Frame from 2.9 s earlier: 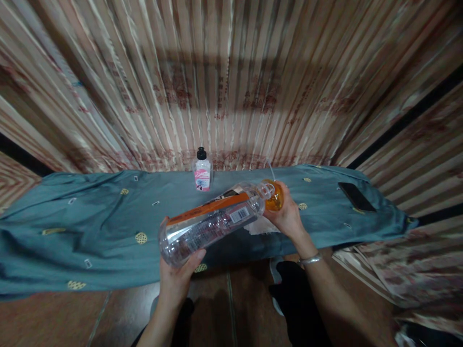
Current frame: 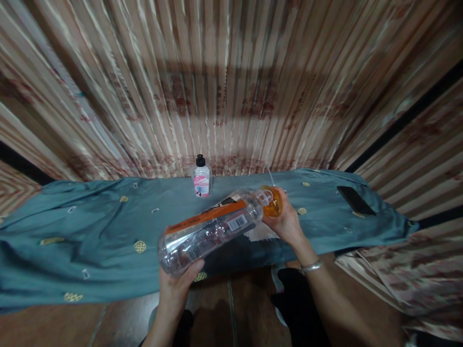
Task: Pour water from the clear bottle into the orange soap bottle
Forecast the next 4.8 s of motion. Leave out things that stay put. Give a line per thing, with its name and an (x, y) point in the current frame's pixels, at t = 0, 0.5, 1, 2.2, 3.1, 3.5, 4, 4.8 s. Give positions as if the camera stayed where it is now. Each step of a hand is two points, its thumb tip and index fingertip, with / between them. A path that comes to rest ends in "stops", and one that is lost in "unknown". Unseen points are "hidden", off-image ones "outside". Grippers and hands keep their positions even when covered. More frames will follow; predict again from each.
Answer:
left hand: (201, 253)/(181, 232) (196, 251)/(177, 229) (198, 250)/(179, 230) (197, 250)/(174, 227) (198, 250)/(171, 227) (196, 251)/(172, 226) (194, 251)/(169, 228) (194, 251)/(169, 231)

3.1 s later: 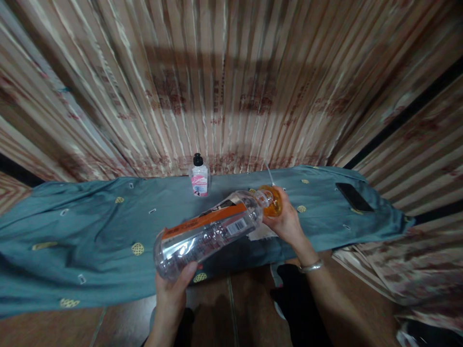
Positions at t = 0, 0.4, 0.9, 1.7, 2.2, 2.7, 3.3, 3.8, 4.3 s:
left hand: (197, 254)/(169, 229) (195, 255)/(170, 229) (193, 255)/(166, 231) (193, 256)/(166, 234) (194, 254)/(169, 231) (195, 256)/(168, 232) (195, 255)/(173, 231) stops

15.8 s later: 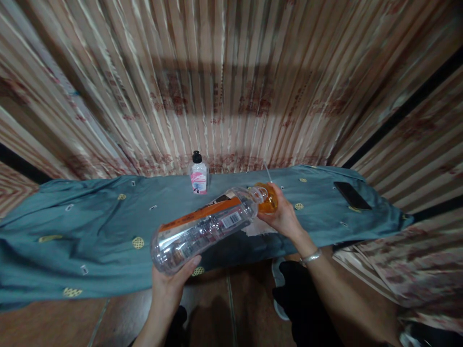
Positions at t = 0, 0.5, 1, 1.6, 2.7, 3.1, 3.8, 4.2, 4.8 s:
left hand: (200, 248)/(176, 228) (201, 249)/(174, 228) (199, 249)/(167, 225) (198, 250)/(169, 228) (197, 251)/(163, 229) (198, 250)/(164, 227) (199, 249)/(172, 227) (198, 249)/(171, 226) (198, 249)/(165, 224)

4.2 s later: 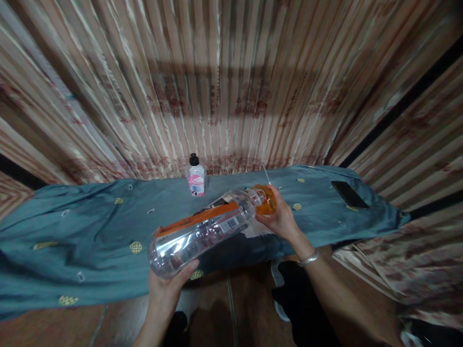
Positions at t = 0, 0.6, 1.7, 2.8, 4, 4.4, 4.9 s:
left hand: (196, 253)/(169, 230) (196, 253)/(163, 228) (195, 256)/(155, 229) (194, 254)/(160, 232) (193, 255)/(167, 234) (194, 253)/(167, 234) (199, 253)/(168, 230)

